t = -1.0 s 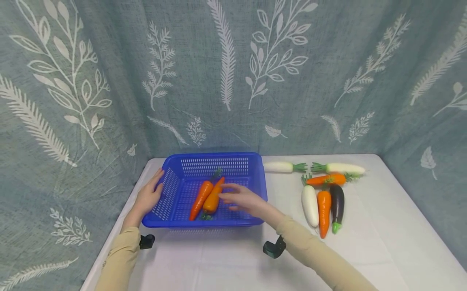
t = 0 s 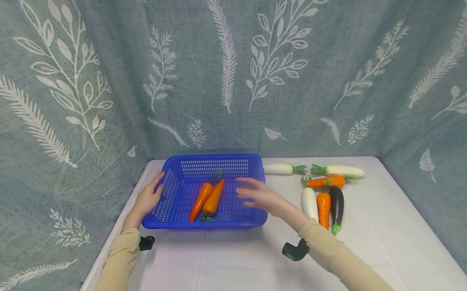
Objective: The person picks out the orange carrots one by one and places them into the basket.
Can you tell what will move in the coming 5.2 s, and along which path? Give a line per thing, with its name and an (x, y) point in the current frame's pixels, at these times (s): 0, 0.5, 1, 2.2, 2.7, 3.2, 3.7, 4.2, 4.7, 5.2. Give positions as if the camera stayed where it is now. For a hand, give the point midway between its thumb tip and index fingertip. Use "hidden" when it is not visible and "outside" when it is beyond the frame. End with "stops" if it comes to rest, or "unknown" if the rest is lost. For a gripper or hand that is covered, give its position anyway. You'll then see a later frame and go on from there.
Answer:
right hand: (228, 185) (243, 183) (256, 181) (286, 180) (298, 180) (307, 184) (309, 189) (308, 196) stops

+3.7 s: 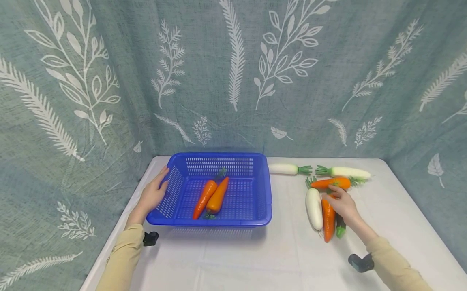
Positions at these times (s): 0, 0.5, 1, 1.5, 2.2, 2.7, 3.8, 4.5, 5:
orange carrot: (328, 216) (330, 218) (329, 218) (328, 218) (328, 217) (328, 217) (327, 214) (326, 210) (319, 209)

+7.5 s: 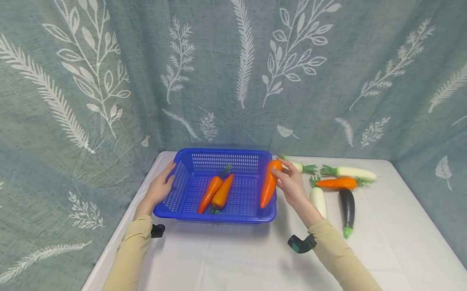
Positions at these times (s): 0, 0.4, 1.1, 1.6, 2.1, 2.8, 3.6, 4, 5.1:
orange carrot: (270, 182) (262, 181) (251, 184) (244, 187) (242, 189) (236, 191) (232, 194) stops
right hand: (265, 163) (255, 165) (244, 168) (238, 172) (236, 174) (229, 175) (226, 180) (225, 182) (225, 184)

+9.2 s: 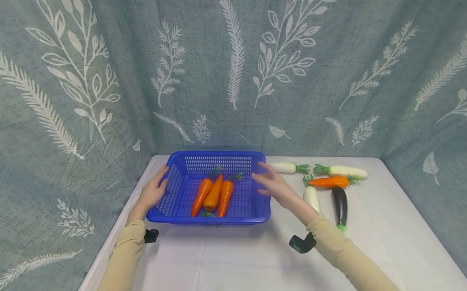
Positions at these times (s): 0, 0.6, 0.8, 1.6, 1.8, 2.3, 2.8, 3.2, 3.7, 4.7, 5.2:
right hand: (247, 169) (260, 166) (264, 166) (282, 164) (287, 165) (303, 166) (314, 172) (316, 177) stops

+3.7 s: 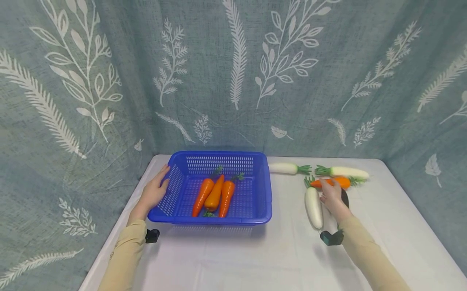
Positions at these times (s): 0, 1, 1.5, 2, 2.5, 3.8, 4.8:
orange carrot: (332, 184) (333, 184) (334, 185) (333, 185) (334, 183) (328, 170) (308, 172)
right hand: (316, 179) (316, 179) (316, 180) (316, 181) (318, 180) (311, 171) (293, 173)

